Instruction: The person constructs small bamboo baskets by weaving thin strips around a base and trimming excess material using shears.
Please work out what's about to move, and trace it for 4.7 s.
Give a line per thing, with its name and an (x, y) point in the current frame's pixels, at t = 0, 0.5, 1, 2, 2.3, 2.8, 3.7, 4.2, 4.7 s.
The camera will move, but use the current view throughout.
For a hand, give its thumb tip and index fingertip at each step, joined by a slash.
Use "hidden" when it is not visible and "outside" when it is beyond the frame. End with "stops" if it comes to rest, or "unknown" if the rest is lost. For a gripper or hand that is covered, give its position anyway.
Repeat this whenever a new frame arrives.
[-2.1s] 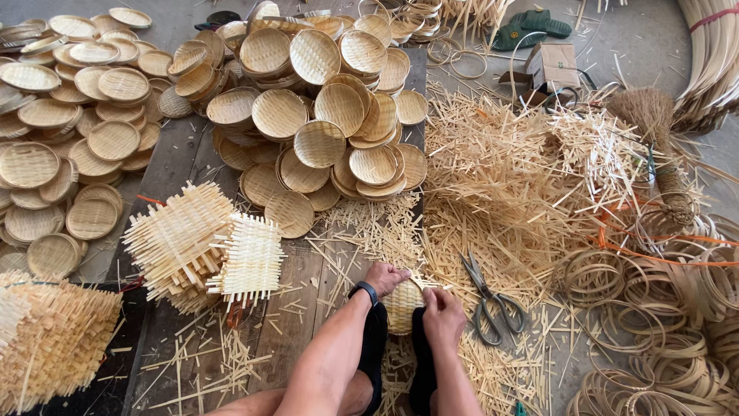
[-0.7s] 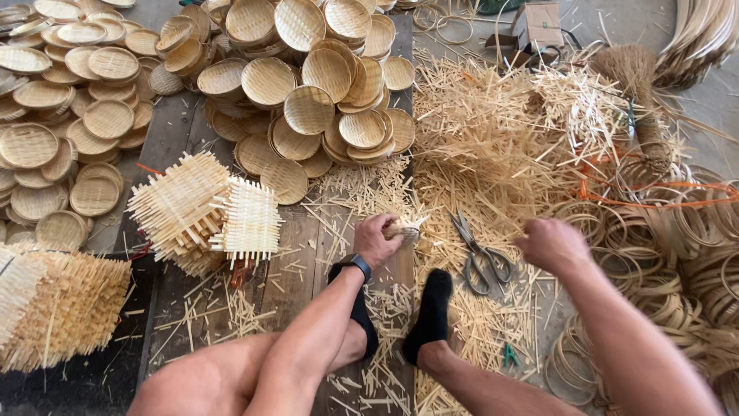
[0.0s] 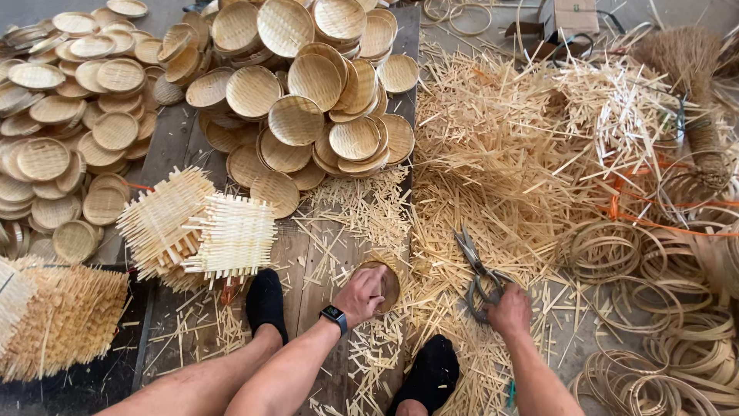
metal shears: (482, 278) (471, 332) (441, 306) (448, 296) (444, 296) (447, 290) (444, 295) (441, 294) (435, 291)
round wooden mold with block handle: (376, 285) (388, 265) (388, 268) (388, 276) stops
small round woven bamboo basket: (382, 266) (390, 248) (390, 252) (391, 262) stops
left hand: (382, 300)/(386, 273) (395, 275)/(384, 249) (397, 280)/(384, 261) (398, 291)/(393, 268) (393, 289)/(391, 263) (395, 294)/(386, 266) (388, 294)/(395, 268) (391, 297)/(389, 273) (393, 295)/(398, 278)
right hand: (488, 307)/(509, 290) (462, 340)/(484, 351) (447, 318)/(461, 319) (462, 300)/(476, 300) (459, 299)/(472, 300) (446, 304)/(475, 293) (462, 303)/(473, 300) (452, 304)/(472, 301) (439, 305)/(462, 295)

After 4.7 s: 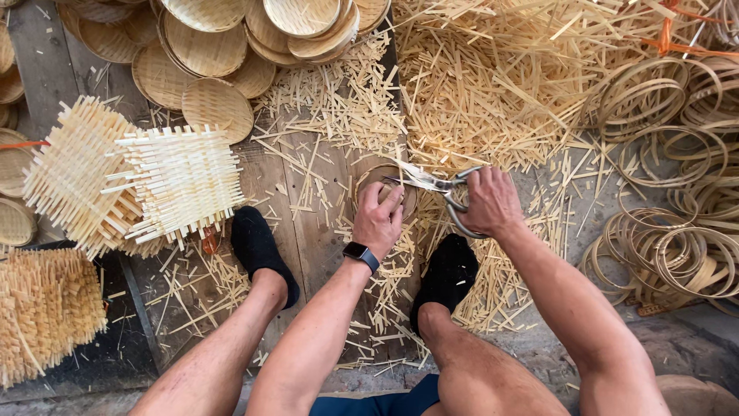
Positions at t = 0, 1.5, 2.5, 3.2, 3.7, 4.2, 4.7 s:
metal shears: (446, 188) (480, 159) stops
round wooden mold with block handle: (386, 192) (402, 211) (397, 201) (430, 206) (391, 204) (368, 191) (372, 191)
small round woven bamboo basket: (385, 173) (402, 211) (397, 201) (338, 202) hidden hidden hidden
square woven bamboo mat: (181, 181) (181, 181) (181, 181) (181, 181) (181, 181) (154, 168) (155, 141)
left hand: (399, 207)/(402, 187) (386, 195)/(381, 188) (376, 210)/(375, 199) (334, 155)/(344, 156) (363, 179)/(364, 188) (184, 197)/(158, 224) (143, 173)/(141, 175)
right hand: (452, 202)/(478, 184) (422, 192)/(425, 192) (428, 200)/(425, 207) (450, 201)/(438, 205) (417, 199)/(397, 193) (384, 198)/(381, 194) (384, 200)/(383, 194)

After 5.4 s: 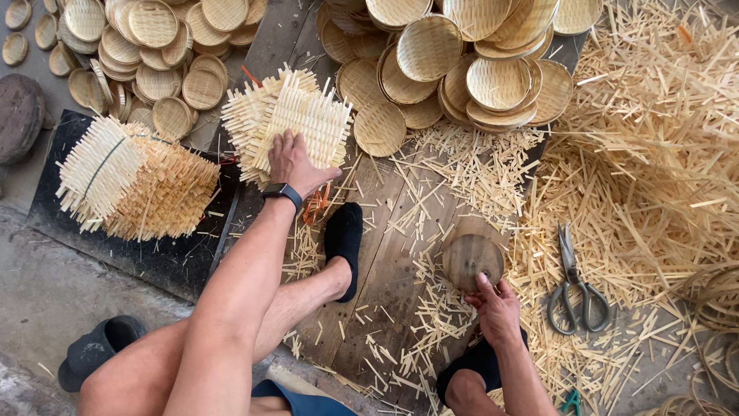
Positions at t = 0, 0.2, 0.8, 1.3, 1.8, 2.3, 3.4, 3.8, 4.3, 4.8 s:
square woven bamboo mat: (307, 127) (305, 128) (279, 119) (233, 40) (486, 272) (474, 266) (491, 259) stops
bunch of bamboo rings: outside outside outside outside outside outside outside outside (675, 399) (652, 408)
left hand: (334, 173)/(296, 131) (333, 176)/(298, 138) (282, 158)/(278, 139) (212, 73)/(215, 52) (453, 305)/(470, 301) (441, 259)/(439, 251) (421, 221)/(410, 211) (386, 211)/(379, 202) (400, 213)/(395, 206) (380, 204)/(372, 198)
right hand: (481, 277)/(479, 273) (473, 276)/(473, 271) (475, 280)/(474, 275) (494, 277)/(494, 274) (505, 283)/(507, 277) (496, 279)/(499, 273) (701, 326)/(738, 346) (737, 315)/outside (705, 414)/outside outside

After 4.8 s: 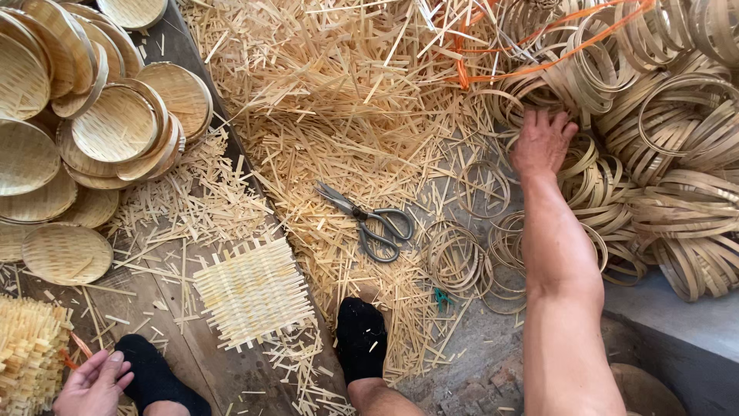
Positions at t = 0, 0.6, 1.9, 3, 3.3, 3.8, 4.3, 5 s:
thin bamboo ring: hidden hidden (272, 397) outside outside (187, 392) (245, 313) (255, 302)
bunch of bamboo rings: (533, 116) (468, 275) hidden hidden hidden hidden hidden hidden
left hand: (120, 347)/(111, 347) (123, 338)/(117, 332) outside outside/(72, 404) (67, 409)/outside (118, 357)/(136, 375) (216, 322)/(208, 316) (226, 307)/(218, 305)
right hand: (528, 133)/(532, 114) (452, 297)/(451, 274) (322, 369)/(317, 383) (153, 360)/(154, 363) (169, 360)/(194, 385) (195, 329)/(199, 356) (267, 302)/(272, 291) (277, 293)/(281, 281)

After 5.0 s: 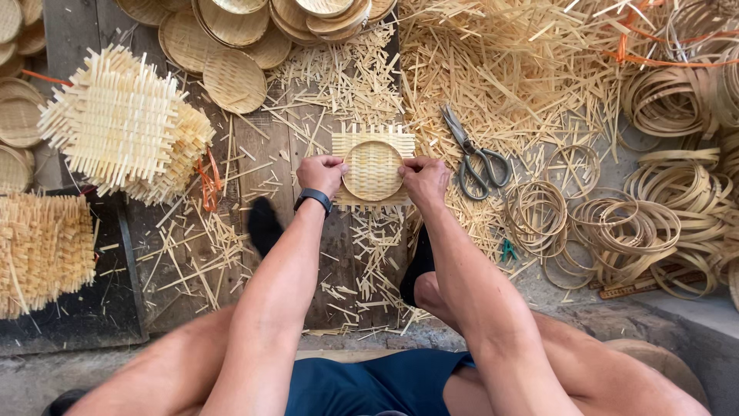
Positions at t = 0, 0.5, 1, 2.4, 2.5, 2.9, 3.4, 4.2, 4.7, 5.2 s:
metal shears: (473, 155) (473, 155) (473, 155) (473, 155) (473, 155) (473, 155) (478, 153) (516, 105) outside (555, 148)
round wooden mold with block handle: hidden hidden hidden hidden hidden (388, 133) (388, 158) (387, 155) (385, 151) (382, 146)
square woven bamboo mat: (373, 168) (373, 168) (373, 168) (383, 149) (382, 150) (387, 126) hidden hidden hidden hidden
heap of bamboo offcuts: (491, 46) (491, 46) (491, 46) (491, 46) (491, 46) (491, 46) (491, 46) outside outside outside
left hand: (346, 165)/(339, 161) (346, 169)/(341, 163) (345, 169)/(339, 162) (388, 135)/(384, 141) (389, 137)/(385, 141) (381, 154)/(384, 151) (394, 169)/(393, 144) (394, 171)/(391, 144) (390, 166)/(389, 141) (387, 158)/(388, 133)
right hand: (401, 169)/(407, 161) (402, 170)/(405, 164) (399, 167)/(403, 162) (402, 148)/(405, 158) (403, 149)/(406, 159) (548, 125)/(562, 129) (485, 186)/(498, 167) (513, 97)/(528, 99) outside/(632, 9) (552, 157)/(569, 159)

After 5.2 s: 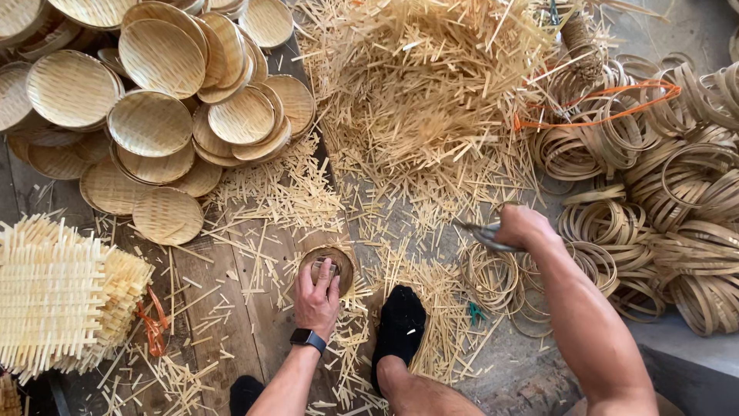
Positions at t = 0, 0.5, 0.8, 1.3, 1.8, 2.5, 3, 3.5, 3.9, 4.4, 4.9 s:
metal shears: (488, 235) (441, 262) (405, 282) (388, 268) (387, 257) (385, 252) (386, 251) (375, 248) (378, 249) (370, 255) (370, 253)
square woven bamboo mat: hidden hidden (322, 240) (326, 244) (329, 247) (321, 249) (320, 252) (309, 256) (312, 254) (322, 257) (320, 256)
left hand: (335, 279)/(329, 257) (334, 266)/(320, 242) (336, 266)/(312, 251) (339, 270)/(316, 253) (342, 275)/(322, 255) (344, 279)/(328, 254) (336, 280)/(324, 256) (342, 276)/(329, 253) (332, 281)/(317, 259) (326, 294)/(336, 268) (341, 288)/(340, 266)
right hand: (489, 241)/(506, 239) (430, 277)/(446, 281) (396, 299)/(418, 279) (394, 280)/(411, 263) (395, 268)/(416, 252) (409, 252)/(418, 246) (396, 255)/(416, 240) (389, 257)/(406, 240) (389, 258)/(407, 236) (383, 263)/(399, 240) (383, 261)/(399, 241)

